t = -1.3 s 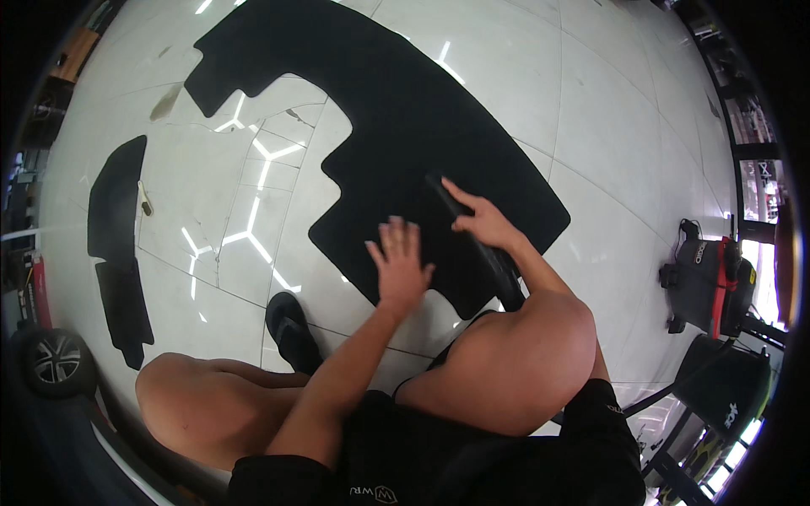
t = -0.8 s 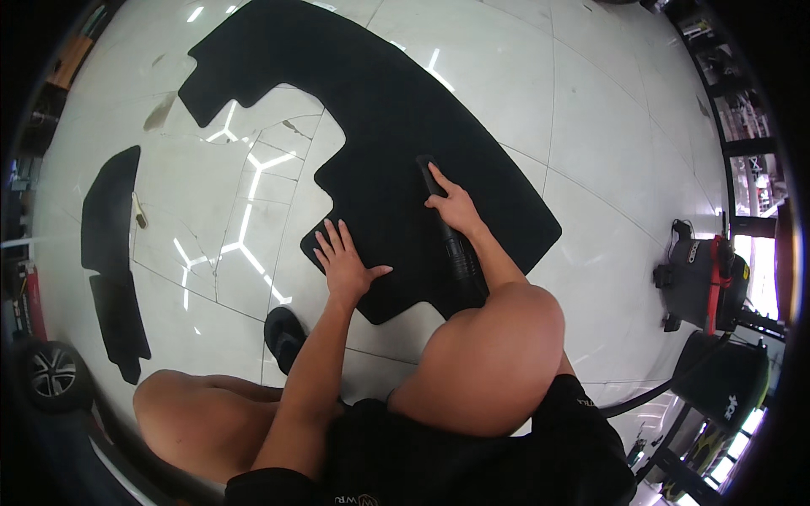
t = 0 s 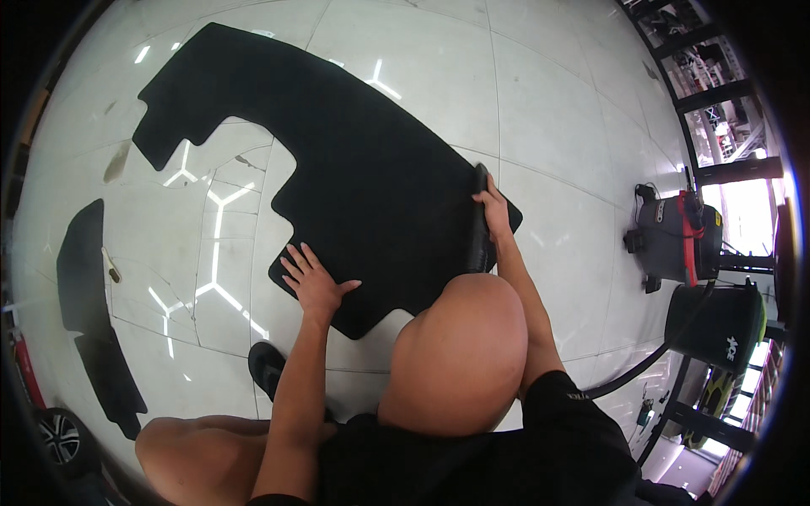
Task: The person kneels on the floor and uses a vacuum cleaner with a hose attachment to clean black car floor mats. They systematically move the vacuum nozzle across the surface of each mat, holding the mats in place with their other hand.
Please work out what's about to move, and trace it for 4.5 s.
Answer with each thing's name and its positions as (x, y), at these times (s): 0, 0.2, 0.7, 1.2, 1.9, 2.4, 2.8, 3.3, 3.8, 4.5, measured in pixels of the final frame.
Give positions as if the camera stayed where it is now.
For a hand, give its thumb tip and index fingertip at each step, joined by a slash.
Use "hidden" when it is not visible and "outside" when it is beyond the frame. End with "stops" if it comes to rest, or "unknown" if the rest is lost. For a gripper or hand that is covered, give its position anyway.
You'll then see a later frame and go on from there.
large black car floor mat: (339, 162) (339, 162) (287, 155) (267, 124) (164, 187) (171, 195) (179, 200) (188, 205) stops
black vacuum hose with nozzle: (480, 218) (418, 247) (527, 226) (501, 244) (604, 248) (725, 248) (712, 338) (691, 394) (642, 399) (635, 253)
small cream-handled brush: (111, 267) (111, 267) (111, 267) (111, 267) (111, 267) (111, 267) (111, 267) (119, 276) (146, 245) (402, 156)
left hand: (363, 282)/(305, 241) (358, 280)/(300, 240) (228, 285)/(196, 258) (322, 192)/(276, 171) (217, 288)/(185, 258) (194, 329)/(177, 287) (185, 307)/(181, 291) (136, 286)/(125, 285) (164, 256)/(157, 255) (394, 169)/(374, 169)
right hand: (474, 196)/(475, 172) (405, 240)/(398, 202) (523, 228)/(519, 183) (501, 250)/(497, 200) (606, 248)/(617, 193) (716, 245)/(733, 215) (706, 325)/(750, 298) (709, 365)/(750, 338) (651, 377)/(692, 355) (631, 248)/(668, 247)

